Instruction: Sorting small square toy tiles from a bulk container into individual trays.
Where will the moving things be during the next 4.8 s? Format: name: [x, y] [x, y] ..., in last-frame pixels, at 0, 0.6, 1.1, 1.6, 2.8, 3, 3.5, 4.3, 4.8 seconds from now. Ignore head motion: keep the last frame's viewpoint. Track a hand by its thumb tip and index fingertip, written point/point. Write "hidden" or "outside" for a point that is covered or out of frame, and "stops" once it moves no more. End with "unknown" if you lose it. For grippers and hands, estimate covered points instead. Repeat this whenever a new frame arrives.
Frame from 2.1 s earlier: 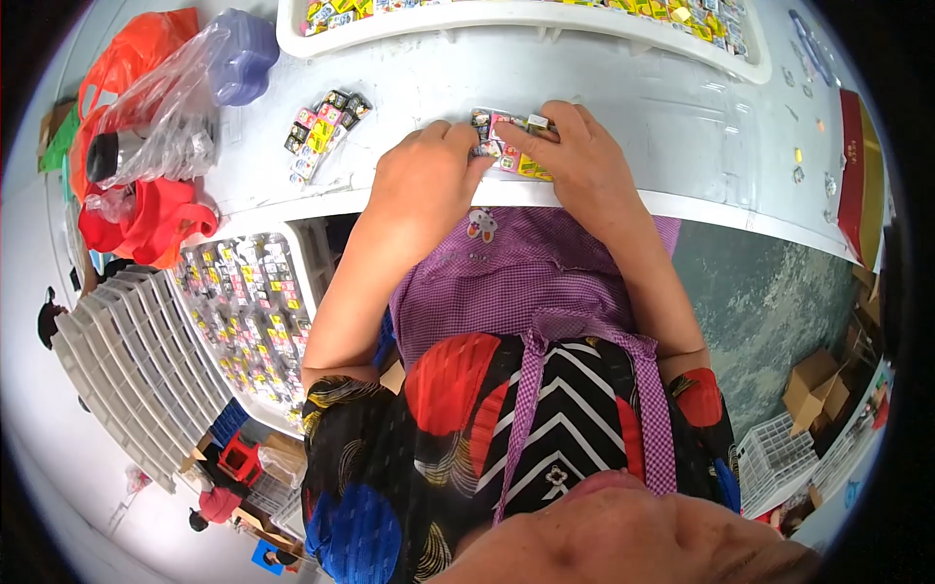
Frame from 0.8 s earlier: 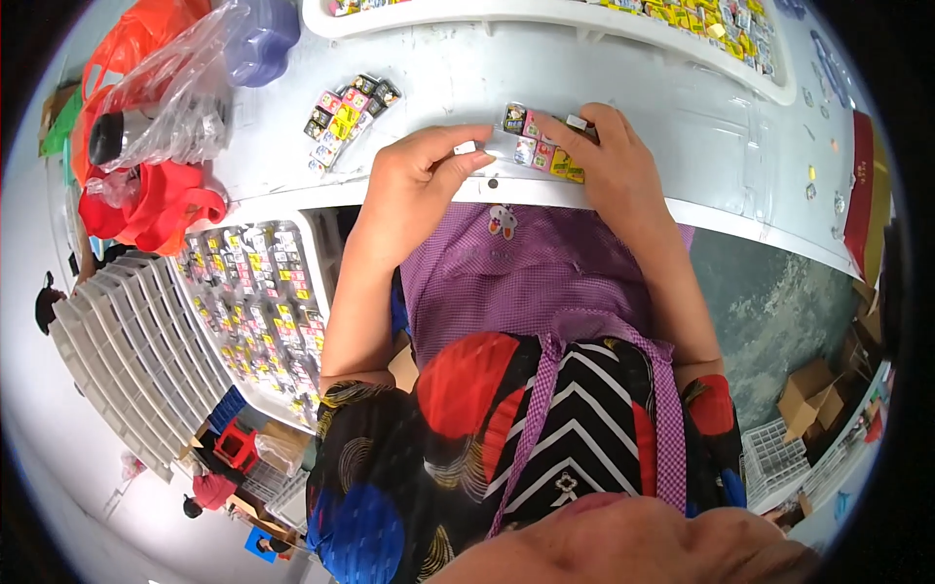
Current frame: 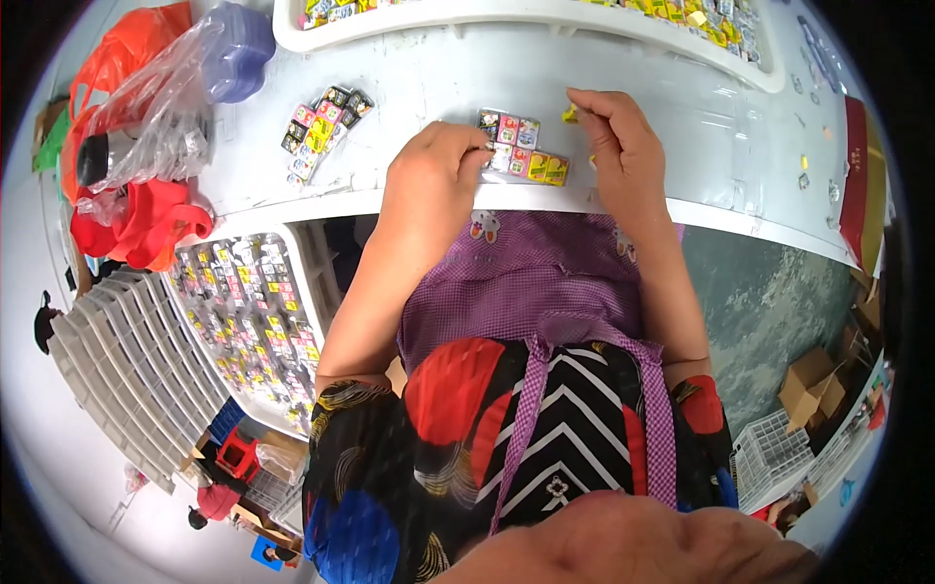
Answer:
clear plastic tile tray: [511, 150] [521, 165] [504, 149] [508, 150] [506, 148] [507, 147] [491, 148] [512, 142] [503, 145]
yellow square toy tile: [570, 112] [521, 138] [461, 146] [469, 152] stops
pink square toy tile: hidden hidden hidden hidden hidden [614, 2] hidden hidden [454, 149]
left hand: [480, 154]/[477, 142] [507, 158]/[512, 125] [454, 141]/[457, 127] [456, 153]/[457, 143] [442, 161]/[431, 122] [438, 159]/[434, 122] [439, 158]/[440, 126] [441, 159]/[440, 122] [435, 154]/[426, 118]
right hand: [585, 118]/[569, 94] [539, 151]/[527, 113] [595, 91]/[587, 70] [556, 109]/[552, 83] outside outside [457, 148]/[457, 139] [482, 203]/[451, 155] [564, 164]/[541, 113]

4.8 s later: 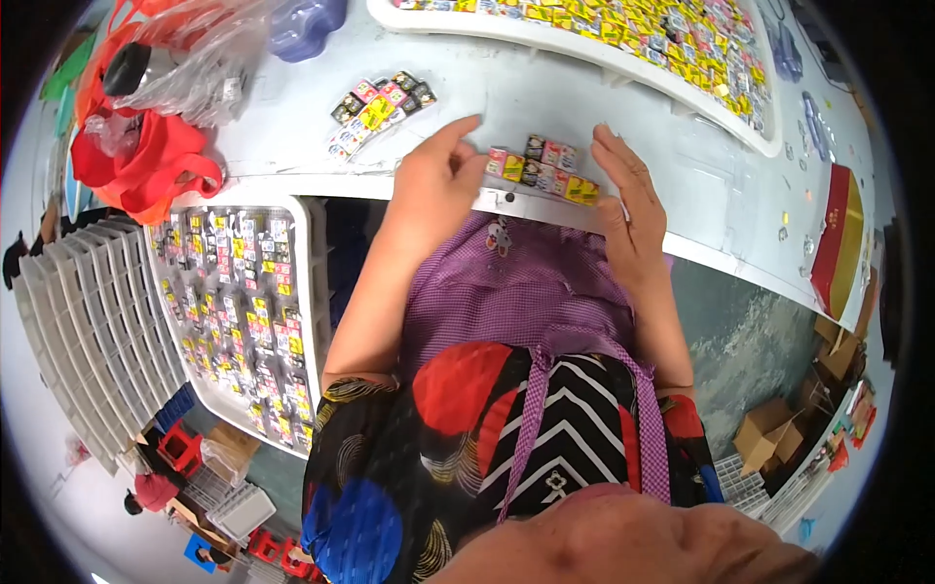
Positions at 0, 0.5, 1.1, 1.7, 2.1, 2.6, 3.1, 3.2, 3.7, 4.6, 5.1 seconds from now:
clear plastic tile tray: [542, 168] [460, 136] [374, 116] [394, 105] stops
clear plastic tile tray: hidden hidden hidden [704, 219] [702, 227] [581, 173] [587, 175] [587, 175] [587, 175] [627, 191] [629, 196]
black square toy tile: [530, 172] [445, 146] hidden hidden hidden hidden hidden hidden hidden hidden hidden
yellow square toy tile: [513, 168] [428, 149] hidden hidden hidden hidden hidden hidden hidden hidden hidden
pink square toy tile: [495, 162] [411, 152] hidden hidden hidden hidden hidden hidden hidden hidden hidden
bunch of yellow and pink toy tiles: hidden hidden hidden hidden hidden hidden hidden hidden hidden [607, 177] [623, 187]
left hand: [478, 163]/[475, 128] [395, 154]/[397, 134] [312, 155]/[306, 138] [335, 155]/[318, 129] [550, 199]/[566, 171] [516, 131]/[524, 105] outside outside outside [610, 183]/[608, 168] [615, 187]/[612, 175]
right hand: [599, 193]/[591, 146] [607, 207]/[600, 167] [658, 215]/[663, 177] [623, 219]/[635, 186] [668, 242]/[681, 217] [588, 162]/[600, 130] outside [627, 9]/outside [691, 27]/[687, 16] [646, 200]/[643, 191] [636, 207]/[643, 183]

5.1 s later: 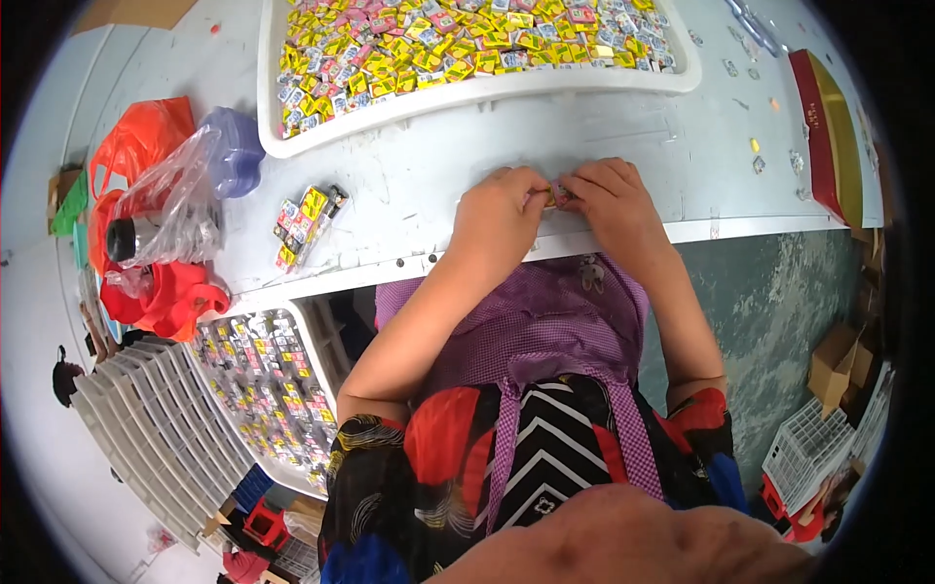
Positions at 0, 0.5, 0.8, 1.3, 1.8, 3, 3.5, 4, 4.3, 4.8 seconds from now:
clear plastic tile tray: [552, 204] [529, 198] [529, 198] [533, 203] [532, 186] [530, 197] [534, 190] [543, 187] [543, 187] [530, 185]
bunch of yellow and pink toy tiles: [549, 196] [476, 184] [471, 204] [502, 203] [485, 192] hidden hidden hidden [464, 219] [469, 189]
black square toy tile: hidden hidden hidden hidden hidden hidden hidden hidden [539, 117] [509, 191]
left hand: [540, 200]/[535, 188] [496, 192]/[498, 161] [500, 216]/[496, 187] [517, 224]/[501, 199] [512, 214]/[499, 187] [508, 210]/[518, 186] [518, 207]/[517, 198] [500, 225]/[491, 203] [467, 232]/[462, 208] [474, 204]/[458, 175]
right hand: [573, 209]/[566, 183] [554, 14]/outside [537, 12]/outside [536, 212]/[528, 195] [565, 198]/[564, 168] [539, 218]/[534, 204] [570, 183]/[570, 154] outside [559, 108]/[540, 96] [520, 182]/[494, 174]

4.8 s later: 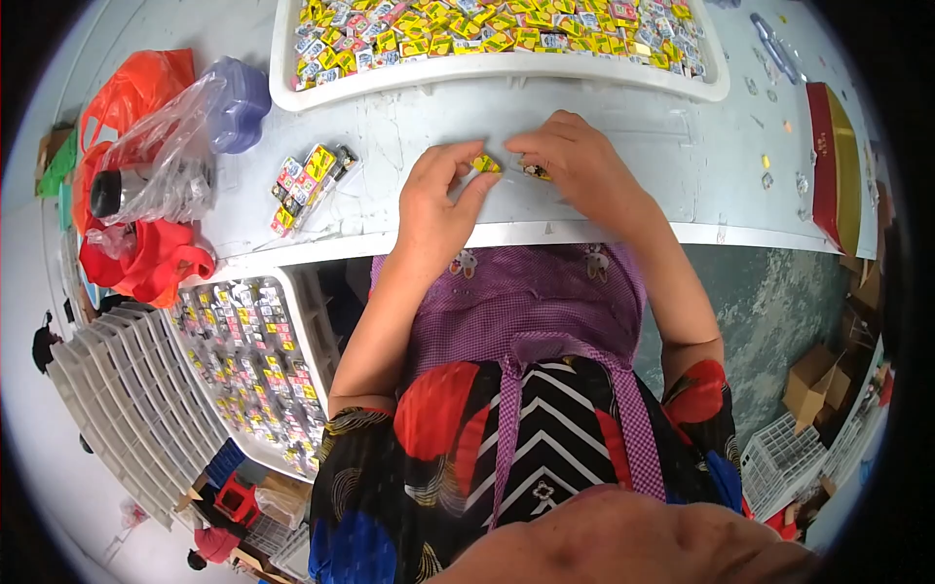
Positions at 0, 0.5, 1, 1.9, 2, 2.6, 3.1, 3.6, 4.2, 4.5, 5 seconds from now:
clear plastic tile tray: [549, 166] [549, 172] [566, 176] [566, 176] [566, 176] [566, 176] [566, 176] [566, 176] [560, 176] stops
bunch of yellow and pink toy tiles: [486, 164] [458, 148] hidden hidden hidden hidden hidden hidden hidden hidden hidden
bunch of black and white toy tiles: hidden hidden hidden hidden hidden outside [587, 56] [614, 109] [630, 176] [622, 176] [617, 182]
pink square toy tile: hidden hidden hidden hidden hidden hidden hidden [529, 127] [520, 157] [518, 152] hidden
left hand: [490, 179]/[477, 148] [466, 164]/[456, 134] [407, 37]/[391, 12] [423, 44]/[402, 9] [421, 45]/[401, 11] [435, 20]/outside [571, 69]/[564, 38] [523, 147]/[522, 130] [509, 185]/[520, 165] [506, 187]/[517, 162] [518, 200]/[522, 155]
right hand: [540, 163]/[515, 151] [542, 178]/[522, 158] outside outside outside outside [592, 12]/[561, 12] [605, 70]/[595, 60] [600, 163]/[604, 151] [594, 164]/[598, 154] [587, 174]/[591, 156]

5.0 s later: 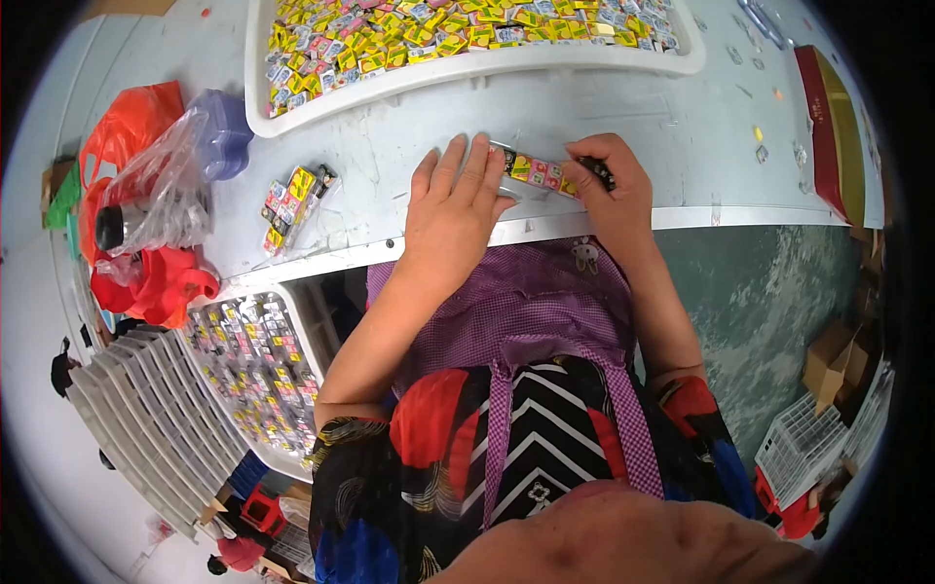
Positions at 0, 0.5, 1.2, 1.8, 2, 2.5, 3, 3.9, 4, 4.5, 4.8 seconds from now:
black square toy tile: hidden hidden hidden hidden hidden [590, 182] [590, 182] [587, 180] [587, 180] [586, 179] [654, 134]
white-blue square toy tile: hidden hidden [542, 198] [542, 198] [542, 198] [542, 198] [542, 198] [517, 151] [513, 145] [499, 122] [504, 90]
bunch of black and white toy tiles: [596, 171] [626, 137] [561, 134] [567, 155] [554, 160] [597, 119] [589, 137] hidden hidden hidden hidden
left hand: [498, 200]/[495, 154] [500, 197]/[496, 152] [538, 160]/[533, 135] [505, 166]/[528, 150] [502, 172]/[526, 153] [528, 171]/[547, 148] [514, 186]/[533, 156] [532, 227]/[545, 213] [535, 230]/[547, 214] [504, 151]/[496, 117] [521, 167]/[533, 132]
right hand: [565, 165]/[566, 147] [593, 139]/[591, 111] [548, 130]/[539, 107] [552, 162]/[549, 146] [559, 156]/[555, 143] [599, 118]/[587, 107] [599, 140]/[591, 122] [566, 175]/[544, 153] [564, 188]/[544, 164] [590, 194]/[583, 161] [611, 185]/[610, 154]

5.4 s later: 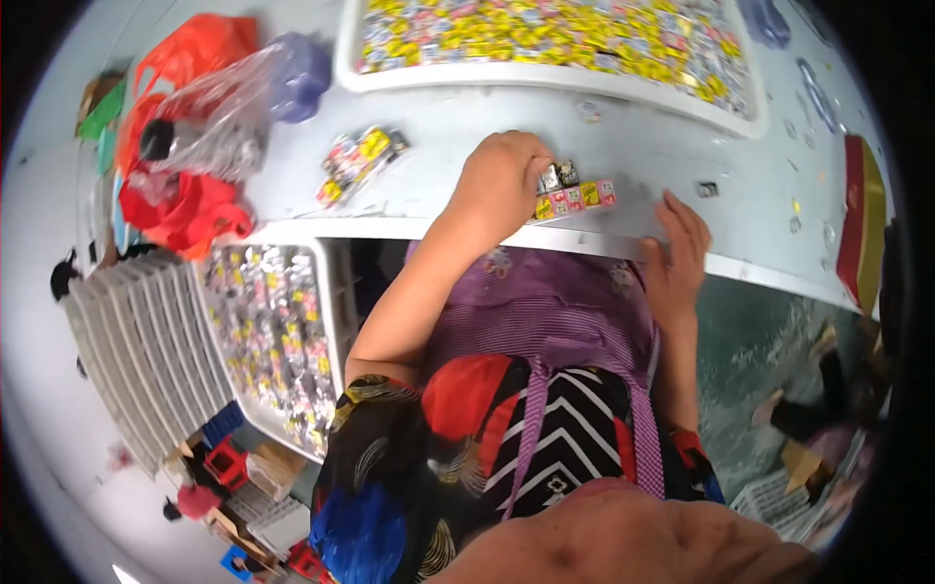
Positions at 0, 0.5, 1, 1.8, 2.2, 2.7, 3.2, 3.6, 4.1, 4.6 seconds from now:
clear plastic tile tray: [564, 196] [357, 158] stops
clear plastic tile tray: hidden hidden [696, 185] [626, 200] [586, 193] [563, 174] [567, 190] [576, 194] stops
black square toy tile: [707, 188] [707, 188] [698, 193] [611, 218] [618, 203] [605, 190] [607, 203] [616, 207] stops
white-blue square toy tile: [589, 111] [589, 111] [589, 111] [539, 177] [572, 195] [582, 199] [592, 203] [599, 206] stops
left hand: [536, 163]/[536, 157] [322, 145]/[321, 141] [538, 154]/[560, 129] [527, 192]/[536, 159] [561, 206]/[579, 187] [572, 210]/[591, 200] [566, 227]/[595, 219] [570, 141]/[598, 133] [616, 11]/[614, 7] [568, 204]/[578, 186]
right hand: [646, 237]/[656, 205] [720, 219]/[735, 193] [691, 205]/[704, 179] [603, 233]/[614, 203] [617, 222]/[616, 188] [609, 218]/[604, 199] [616, 227]/[614, 197] [681, 64]/[686, 37] [667, 47]/[672, 45] [674, 46]/[671, 40]

